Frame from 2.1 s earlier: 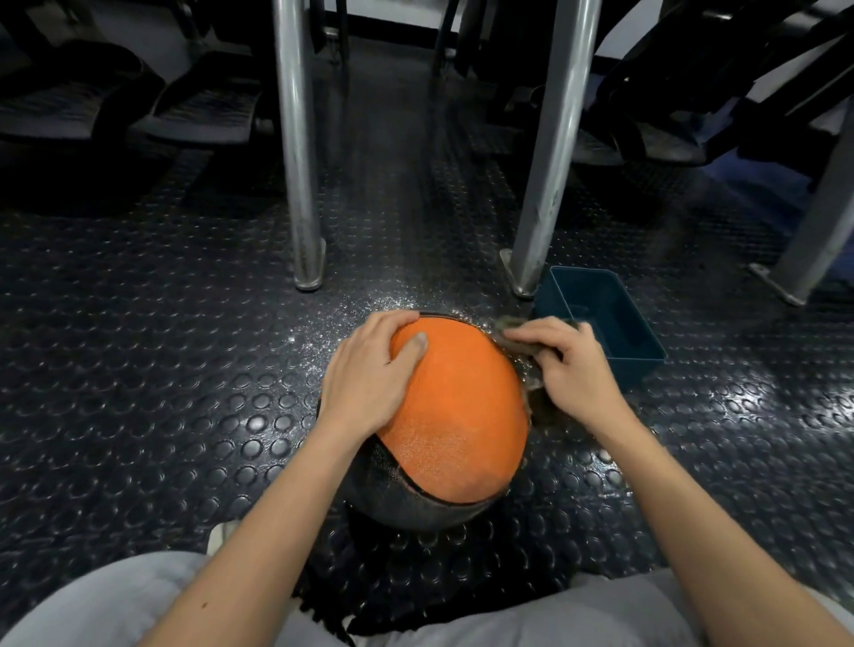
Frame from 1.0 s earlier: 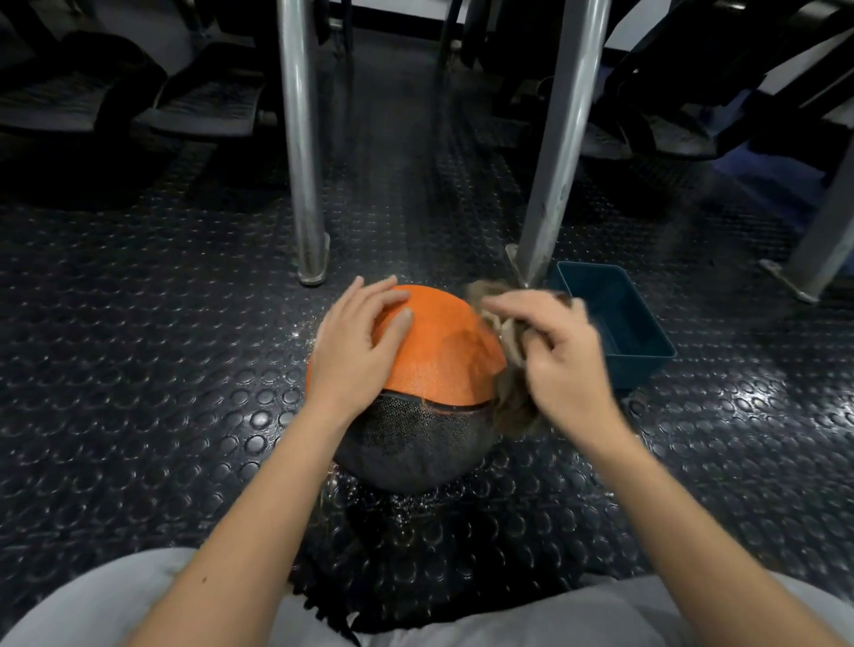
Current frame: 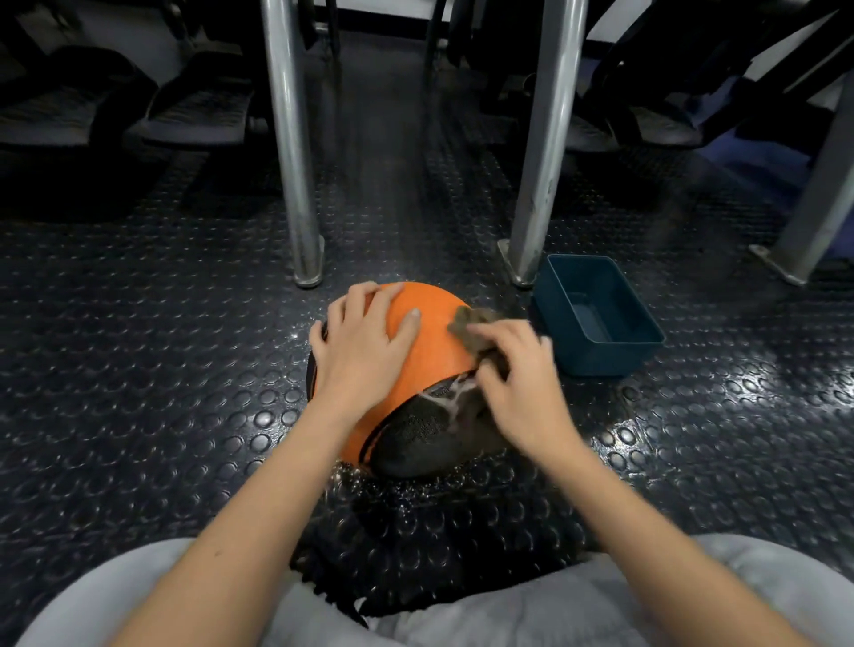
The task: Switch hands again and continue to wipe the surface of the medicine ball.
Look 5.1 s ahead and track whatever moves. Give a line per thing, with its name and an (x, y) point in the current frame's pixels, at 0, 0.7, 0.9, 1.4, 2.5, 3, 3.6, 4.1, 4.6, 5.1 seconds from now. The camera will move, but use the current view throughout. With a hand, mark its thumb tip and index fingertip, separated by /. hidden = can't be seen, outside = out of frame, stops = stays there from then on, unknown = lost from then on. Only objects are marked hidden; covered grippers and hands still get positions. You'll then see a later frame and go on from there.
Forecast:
olive-brown cleaning cloth: (478, 358) (440, 366) (484, 348) (467, 363) (521, 294) (484, 327) (534, 340) (461, 345) (438, 367) (466, 357)
left hand: (411, 305)/(399, 279) (388, 306)/(379, 280) (400, 311)/(390, 282) (440, 319)/(427, 285) (435, 321)/(426, 286) (436, 317)/(426, 284) (421, 308)/(408, 280) (427, 303)/(413, 278) (414, 304)/(403, 278) (413, 305)/(399, 277)
right hand: (487, 362)/(466, 331) (458, 366)/(427, 351) (503, 339)/(468, 321) (489, 353)/(448, 343) (559, 303)/(523, 276) (526, 327)/(485, 305) (571, 325)/(530, 303) (485, 373)/(454, 345) (465, 387)/(427, 370) (493, 369)/(449, 356)

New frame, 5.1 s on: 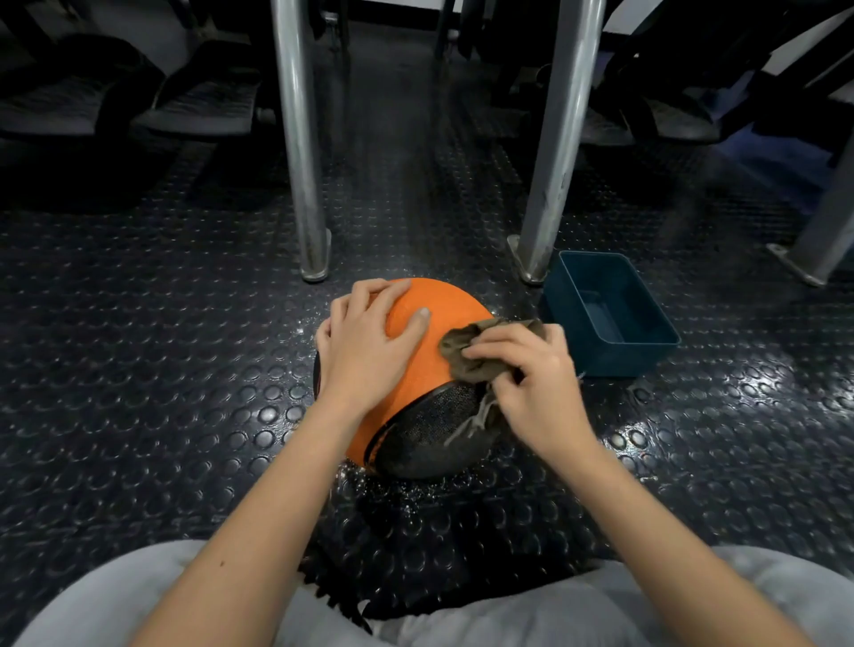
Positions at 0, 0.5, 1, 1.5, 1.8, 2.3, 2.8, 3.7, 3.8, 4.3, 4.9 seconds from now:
orange and black medicine ball: (414, 379) (409, 378) (409, 379) (415, 383) (424, 388) (417, 394) (402, 394) (453, 388) (452, 386) (426, 410) (428, 414)
olive-brown cleaning cloth: (478, 356) (502, 350) (496, 347) (455, 356) (526, 372) (523, 389) (511, 390) (540, 358) (541, 359) (518, 377) (521, 383)
left hand: (423, 301)/(410, 272) (415, 303)/(402, 273) (419, 301)/(403, 272) (426, 309)/(423, 280) (431, 317)/(441, 291) (431, 334)/(435, 306) (391, 325)/(385, 307) (369, 336)/(402, 387) (373, 322)/(382, 337) (423, 332)/(430, 313) (429, 335)/(434, 313)
right hand: (506, 370)/(461, 355) (525, 359)/(484, 336) (512, 361)/(474, 340) (482, 365)/(440, 347) (529, 346)/(502, 317) (524, 348)/(500, 322) (515, 359)/(491, 334) (544, 331)/(508, 310) (544, 333)/(512, 308) (508, 350)/(483, 328) (518, 357)/(492, 335)

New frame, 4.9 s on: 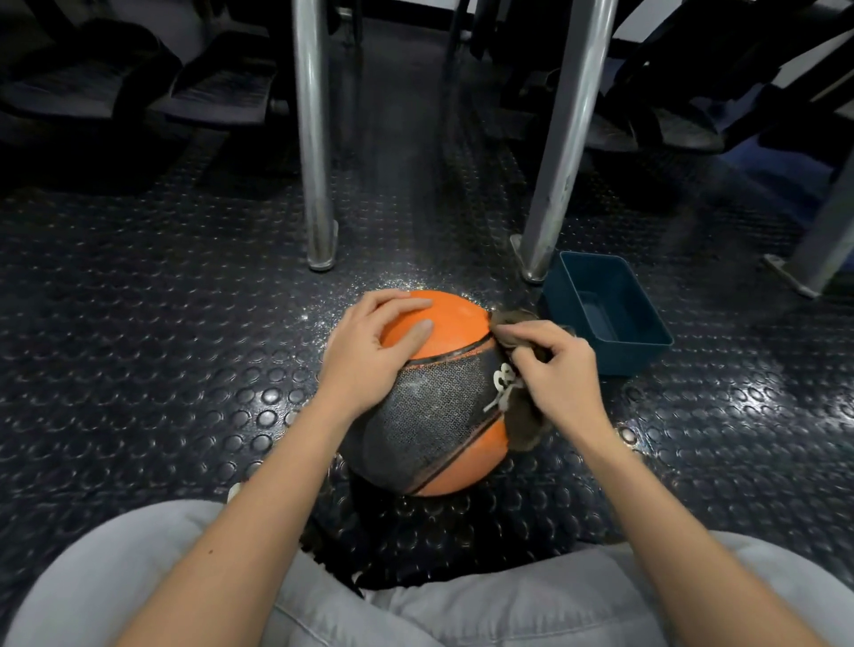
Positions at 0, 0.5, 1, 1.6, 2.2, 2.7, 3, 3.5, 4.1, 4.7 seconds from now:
orange and black medicine ball: (427, 394) (426, 393) (428, 392) (434, 398) (430, 395) (428, 394) (413, 405) (418, 401) (414, 403) (418, 409)
olive-brown cleaning cloth: (516, 371) (500, 364) (482, 357) (520, 366) (523, 375) (523, 369) (533, 346) (543, 260) (495, 289) (519, 354)
left hand: (431, 319)/(437, 299) (425, 322)/(429, 302) (429, 324)/(433, 301) (449, 342)/(450, 312) (441, 330)/(445, 305) (434, 326)/(424, 301) (424, 339)/(389, 328) (435, 336)/(434, 298) (427, 346)/(425, 304) (433, 356)/(432, 311)
right hand: (514, 346)/(491, 324) (499, 357)/(472, 342) (487, 361)/(457, 349) (513, 318)/(485, 304) (514, 325)/(483, 312) (525, 343)/(497, 326) (542, 313)/(515, 284) (569, 281)/(529, 243) (490, 318)/(481, 264) (528, 337)/(511, 324)

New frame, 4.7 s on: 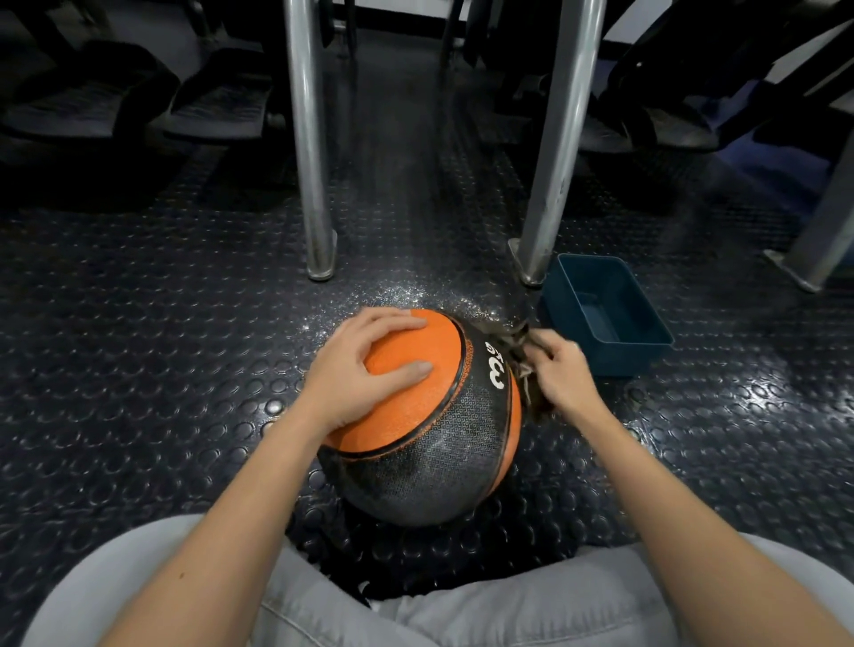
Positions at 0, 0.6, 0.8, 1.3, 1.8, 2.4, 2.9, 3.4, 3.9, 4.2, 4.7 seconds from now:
orange and black medicine ball: (419, 416) (424, 414) (426, 414) (427, 417) (427, 416) (400, 391) (412, 396) (415, 394) (415, 383) (422, 376) (423, 377)
olive-brown cleaning cloth: (519, 358) (513, 307) (449, 328) (515, 352) (475, 319) (516, 342) (500, 285) (470, 340) (501, 329) (488, 316) (535, 320)
left hand: (432, 363)/(430, 318) (442, 360)/(434, 317) (447, 361)/(426, 321) (447, 374)/(433, 318) (447, 367)/(431, 315) (376, 320)/(350, 305) (413, 328)/(384, 299) (419, 320)/(394, 293) (438, 312)/(440, 298) (451, 308)/(461, 286) (448, 309)/(457, 291)
right hand: (527, 340)/(510, 328) (544, 318)/(505, 286) (473, 342)/(453, 335) (520, 349)/(514, 354) (486, 329)/(469, 294) (537, 343)/(517, 315) (548, 308)/(514, 264) (527, 345)/(472, 319) (533, 340)/(502, 305) (522, 321)/(483, 298) (567, 328)/(537, 304)

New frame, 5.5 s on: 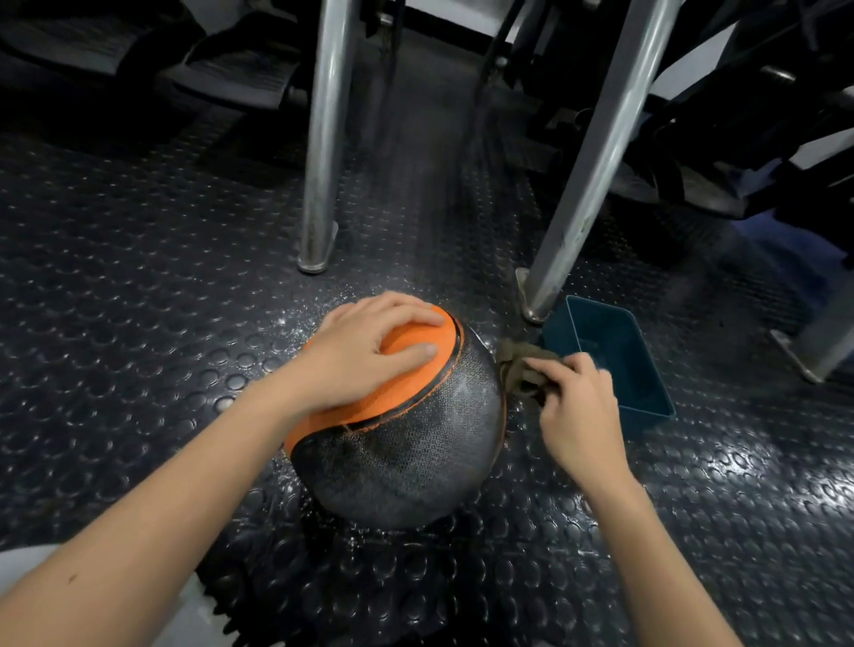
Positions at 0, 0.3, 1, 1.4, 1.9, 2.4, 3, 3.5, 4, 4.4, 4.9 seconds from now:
orange and black medicine ball: (396, 418) (398, 414) (393, 414) (396, 415) (394, 414) (392, 412) (394, 411) (398, 409) (389, 395) (382, 387) (391, 391)
olive-brown cleaning cloth: (524, 372) (495, 352) (462, 325) (482, 318) (458, 350) (459, 364) (486, 364) (520, 380) (514, 394) (515, 369) (526, 301)
left hand: (439, 344)/(454, 317) (439, 342)/(452, 316) (431, 343)/(444, 312) (433, 343)/(447, 317) (431, 342)/(442, 313) (425, 337)/(445, 310) (433, 333)/(448, 310) (428, 337)/(440, 315) (396, 308)/(403, 290) (380, 296)/(384, 277) (401, 307)/(406, 285)
right hand: (561, 384)/(528, 348) (533, 381)/(490, 348) (516, 366)/(467, 323) (530, 357)/(486, 321) (512, 373)/(458, 335) (512, 399)/(451, 364) (529, 405)/(483, 364) (542, 405)/(508, 367) (534, 404)/(531, 355) (544, 397)/(539, 338) (561, 363)/(555, 294)

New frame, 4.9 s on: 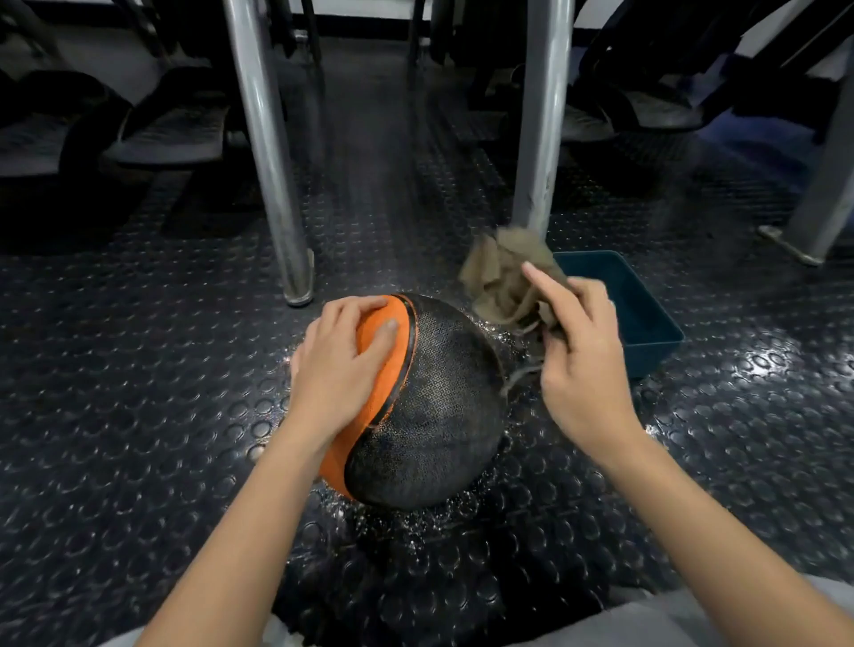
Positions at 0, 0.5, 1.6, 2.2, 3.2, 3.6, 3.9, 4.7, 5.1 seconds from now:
orange and black medicine ball: (406, 400) (414, 408) (417, 411) (417, 411) (387, 387) (382, 392) (392, 398) (410, 390) (408, 388)
olive-brown cleaning cloth: (507, 279) (467, 331) (496, 280) (494, 326) (503, 309) (520, 330) (437, 353) (481, 276) (484, 291)
left hand: (391, 319)/(391, 296) (418, 335)/(415, 305) (429, 339)/(427, 308) (430, 338)/(431, 309) (383, 319)/(363, 291) (378, 349)/(366, 291) (425, 405)/(408, 298) (440, 424)/(415, 290) (443, 431)/(416, 288)
right hand: (557, 328)/(532, 264) (519, 356)/(474, 312) (549, 326)/(516, 269) (543, 357)/(497, 319) (537, 335)/(513, 288) (554, 353)/(533, 310) (497, 373)/(455, 325) (529, 322)/(504, 263) (525, 338)/(502, 287)

